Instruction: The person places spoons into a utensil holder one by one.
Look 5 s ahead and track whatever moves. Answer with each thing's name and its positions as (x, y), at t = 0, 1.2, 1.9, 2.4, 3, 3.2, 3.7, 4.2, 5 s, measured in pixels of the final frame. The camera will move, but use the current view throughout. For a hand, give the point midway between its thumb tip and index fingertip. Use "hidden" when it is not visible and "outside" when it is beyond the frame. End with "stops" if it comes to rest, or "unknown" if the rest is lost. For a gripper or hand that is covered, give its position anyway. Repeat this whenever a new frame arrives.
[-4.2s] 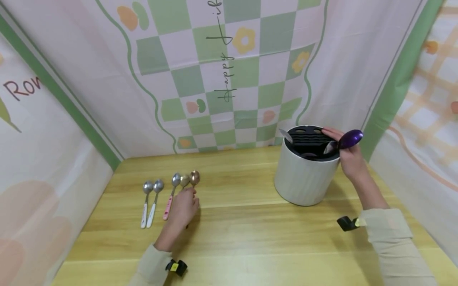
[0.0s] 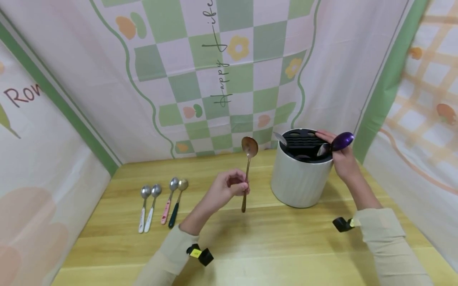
long copper spoon: (247, 175) (277, 135) (292, 115) (293, 126) (294, 131) (296, 130) (293, 142) (293, 147) (292, 146)
left hand: (258, 184) (290, 142) (306, 122) (308, 130) (309, 137) (310, 138) (311, 142) (307, 143) (271, 160)

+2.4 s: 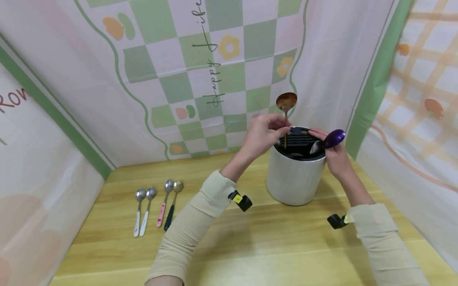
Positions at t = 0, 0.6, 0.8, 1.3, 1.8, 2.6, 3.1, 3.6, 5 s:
long copper spoon: (286, 124) (287, 129) (289, 128) (286, 141) (287, 145) stops
left hand: (300, 128) (302, 135) (302, 136) (303, 140) (300, 141) (264, 159) (247, 176) (232, 191) (182, 210)

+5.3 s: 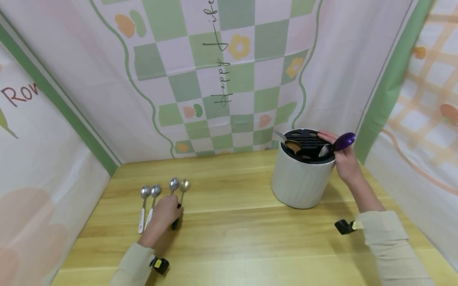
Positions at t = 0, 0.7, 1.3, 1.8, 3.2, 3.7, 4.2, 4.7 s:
gold spoon with dark green handle: (180, 203) (186, 203) (197, 197) (206, 195) (232, 170) (245, 151) (257, 124) (271, 99)
left hand: (190, 209) (195, 210) (207, 204) (216, 202) (245, 175) (258, 157) (272, 131) (286, 106)

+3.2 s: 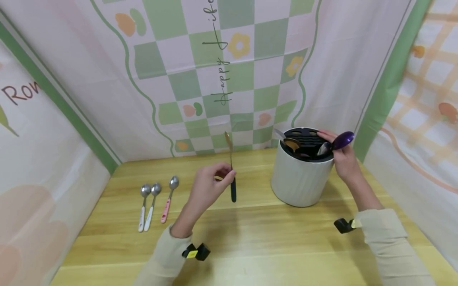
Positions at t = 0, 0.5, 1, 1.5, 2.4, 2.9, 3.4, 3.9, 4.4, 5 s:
gold spoon with dark green handle: (232, 168) (244, 149) (256, 123) (269, 98) (294, 106) (295, 111) (295, 123) (299, 124) (300, 130) (298, 140)
left hand: (245, 173) (257, 156) (271, 130) (285, 105) (307, 116) (308, 118) (308, 121) (312, 126) (312, 133) (309, 128)

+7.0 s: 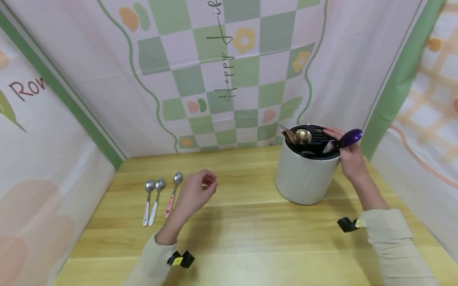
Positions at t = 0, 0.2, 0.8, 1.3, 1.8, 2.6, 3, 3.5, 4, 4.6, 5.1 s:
silver spoon with pink handle: (173, 195) (173, 195) (173, 195) (173, 195) (177, 192) (186, 188) (191, 186) (197, 185) (204, 181) (217, 172) (232, 164)
left hand: (226, 182) (216, 187) (187, 195) (182, 201) (184, 202) (195, 200) (200, 196) (208, 195) (215, 191) (229, 182) (244, 174)

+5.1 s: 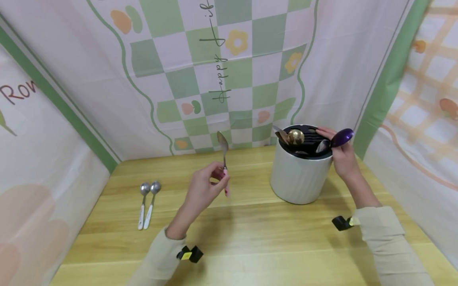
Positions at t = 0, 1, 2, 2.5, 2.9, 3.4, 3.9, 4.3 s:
silver spoon with pink handle: (225, 164) (256, 140) (293, 117) (295, 125) (297, 131) (300, 139) (307, 136) (307, 136)
left hand: (238, 174) (271, 148) (308, 123) (309, 127) (308, 131) (306, 127) (297, 134) (282, 147)

